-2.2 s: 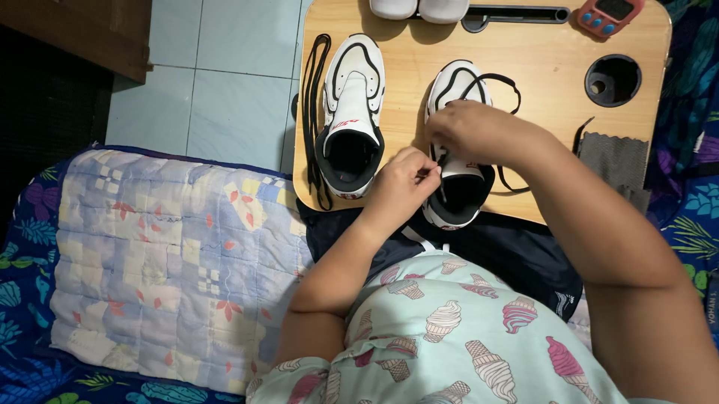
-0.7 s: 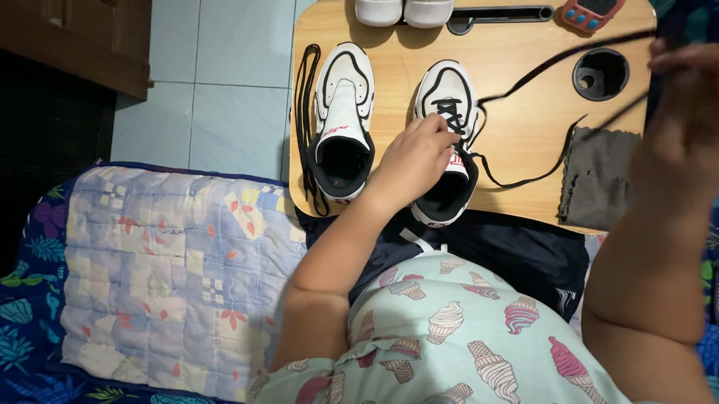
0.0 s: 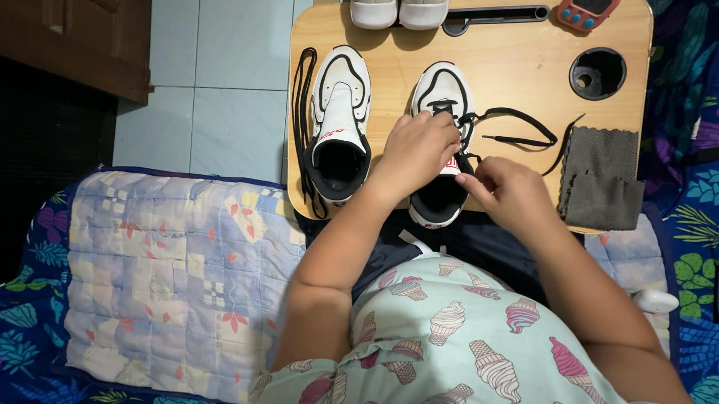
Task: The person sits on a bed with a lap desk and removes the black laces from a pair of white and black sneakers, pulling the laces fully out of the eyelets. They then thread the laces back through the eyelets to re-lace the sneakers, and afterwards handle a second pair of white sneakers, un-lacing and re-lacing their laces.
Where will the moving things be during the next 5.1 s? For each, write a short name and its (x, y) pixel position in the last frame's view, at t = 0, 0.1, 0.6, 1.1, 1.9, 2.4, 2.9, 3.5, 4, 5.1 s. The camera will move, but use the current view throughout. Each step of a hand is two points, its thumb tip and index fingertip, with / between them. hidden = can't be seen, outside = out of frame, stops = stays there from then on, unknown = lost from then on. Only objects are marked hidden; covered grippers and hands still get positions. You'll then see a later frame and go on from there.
black shoelace: (494, 118) (494, 117) (476, 124) (482, 121) (458, 127) (479, 119) (456, 128) (489, 115) (478, 116) (457, 119)
left hand: (458, 147)/(454, 144) (459, 148)/(456, 143) (419, 124)/(416, 113) (456, 146)/(456, 144) (398, 99)/(398, 93) (451, 142)/(454, 142) (391, 84)/(389, 85) (461, 149)/(479, 139) (454, 142)/(464, 137) (433, 106)/(437, 95)

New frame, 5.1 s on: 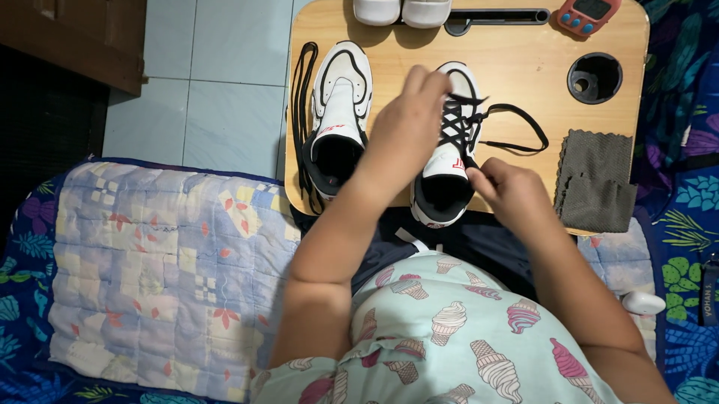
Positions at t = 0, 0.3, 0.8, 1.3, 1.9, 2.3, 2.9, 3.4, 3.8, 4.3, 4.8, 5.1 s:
black shoelace: (463, 116) (460, 123) (460, 123) (451, 115) (474, 123) (458, 120) (461, 125) (491, 127) (453, 118) (479, 126) (452, 116) (453, 118)
left hand: (440, 101)/(445, 90) (401, 163)/(417, 152) (442, 157)/(430, 138) (431, 154)/(423, 155) (431, 153)/(420, 158) (435, 156)/(423, 155) (431, 155)/(422, 154) (431, 154)/(423, 153) stops
right hand: (469, 174)/(484, 181) (493, 154)/(488, 138) (488, 167)/(493, 159) (439, 150)/(445, 142) (512, 106)/(522, 114) (468, 143)/(469, 124) (483, 129)/(492, 127) (555, 111)/(565, 101) (442, 149)/(445, 140) (528, 111)/(538, 111) (445, 157)/(445, 144) (449, 163)/(450, 150)

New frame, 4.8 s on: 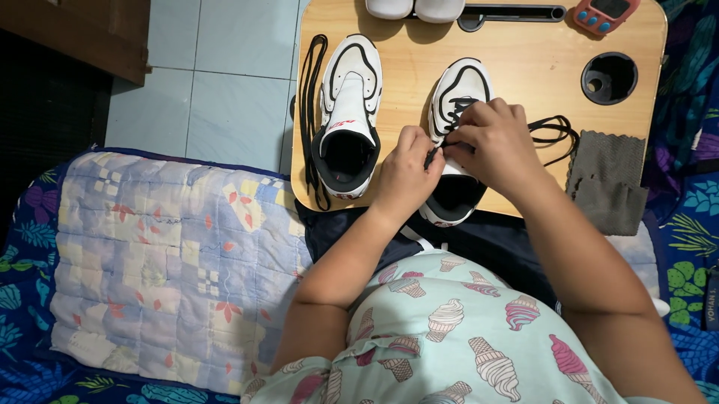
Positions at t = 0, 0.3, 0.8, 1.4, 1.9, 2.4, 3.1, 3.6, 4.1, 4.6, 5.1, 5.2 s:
black shoelace: (461, 116) (462, 117) (496, 131) (495, 131) (495, 134) (492, 135) (471, 131) (485, 132) (454, 128) (479, 132) (467, 127) (467, 126)
left hand: (441, 153)/(432, 149) (439, 152)/(429, 147) (456, 157)/(448, 140) (441, 122)/(440, 115) (474, 159)/(473, 142) (464, 158)/(470, 153) (412, 118)/(420, 82) (462, 141)/(461, 137) (356, 80)/(352, 78) (471, 156)/(468, 146) (398, 103)/(404, 101) (394, 108)/(400, 106)
right hand: (452, 157)/(453, 143) (456, 163)/(457, 149) (531, 114)/(543, 110) (482, 164)/(505, 163) (480, 163)/(505, 163) (481, 162)/(504, 164) (484, 159)/(506, 165) (484, 158)/(506, 164) (486, 159)/(506, 165) (484, 158)/(502, 165) (487, 157)/(505, 164) (485, 155)/(500, 158)

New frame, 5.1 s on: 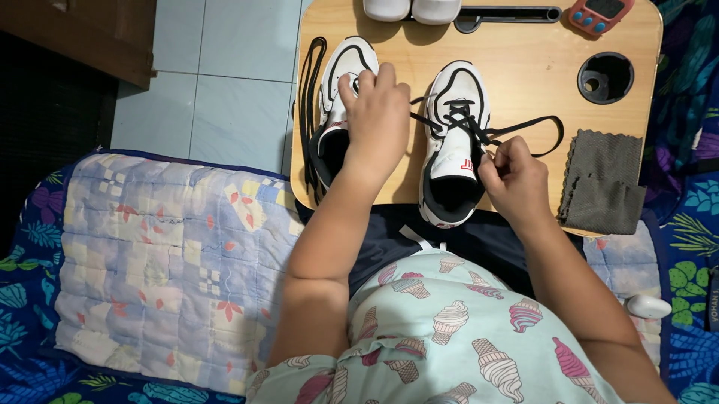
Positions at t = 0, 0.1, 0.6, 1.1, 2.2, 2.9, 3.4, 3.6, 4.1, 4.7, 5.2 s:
black shoelace: (464, 127) (464, 126) (471, 125) (463, 119) (479, 118) (446, 119) (491, 118) (490, 120) (446, 118) (492, 119) (457, 119)
left hand: (396, 104)/(402, 102) (392, 109)/(398, 107) (416, 111)/(423, 96) (456, 156)/(427, 150) (435, 143)/(426, 144) (436, 146)/(428, 144) (434, 145)/(425, 143) (436, 145)/(426, 143) (436, 144)/(430, 139) (438, 146)/(431, 137) (440, 150)/(433, 139)
right hand: (484, 157)/(501, 164) (482, 154)/(497, 158) (508, 138)/(511, 138) (477, 134)/(482, 123) (507, 102)/(515, 104) (452, 132)/(452, 125) (566, 97)/(573, 98) (562, 99)/(568, 99) (450, 134)/(451, 125) (568, 95)/(573, 98) (456, 141)/(460, 126)

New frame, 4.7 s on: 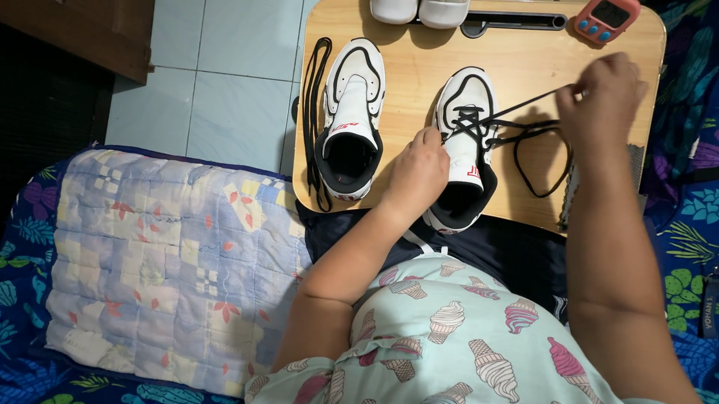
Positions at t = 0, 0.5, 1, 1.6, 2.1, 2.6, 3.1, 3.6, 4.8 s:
black shoelace: (497, 125) (464, 123) (474, 125) (484, 128) (508, 130) (521, 126) (495, 129) (511, 128) (508, 128)
left hand: (445, 150)/(438, 140) (447, 154)/(440, 143) (446, 154)/(440, 145) (446, 154)/(444, 138) (464, 159)/(457, 132) (471, 144)/(473, 140) (421, 117)/(430, 97) (480, 145)/(481, 129) (474, 142)/(473, 137)
right hand: (574, 102)/(578, 105) (463, 145)/(467, 130) (485, 135)/(493, 129) (506, 137)/(513, 136) (528, 113)/(534, 101) (480, 164)/(498, 152) (490, 160)/(509, 158) (490, 162)/(509, 162) (489, 160)/(507, 166)

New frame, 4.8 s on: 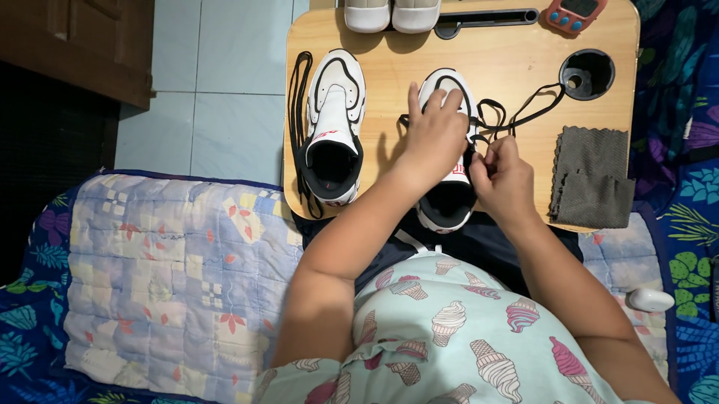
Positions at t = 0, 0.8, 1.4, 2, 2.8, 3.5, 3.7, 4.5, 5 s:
black shoelace: (490, 121) (460, 120) (482, 119) (462, 120) (476, 119) (462, 116) (463, 116) (433, 121) (461, 108)
left hand: (457, 138)/(456, 133) (353, 79)/(350, 68) (457, 136)/(456, 130) (409, 124)/(404, 111) (457, 138)/(467, 134) (397, 110)/(402, 90) (392, 110)/(395, 85) (432, 148)/(419, 145) (429, 135)/(418, 139)
right hand: (474, 155)/(492, 159) (481, 154)/(496, 160) (478, 151)/(493, 158) (481, 151)/(494, 160) (480, 151)/(492, 158) (477, 153)/(490, 156) (474, 151)/(488, 153) (445, 131)/(447, 127) (484, 87)/(483, 90)

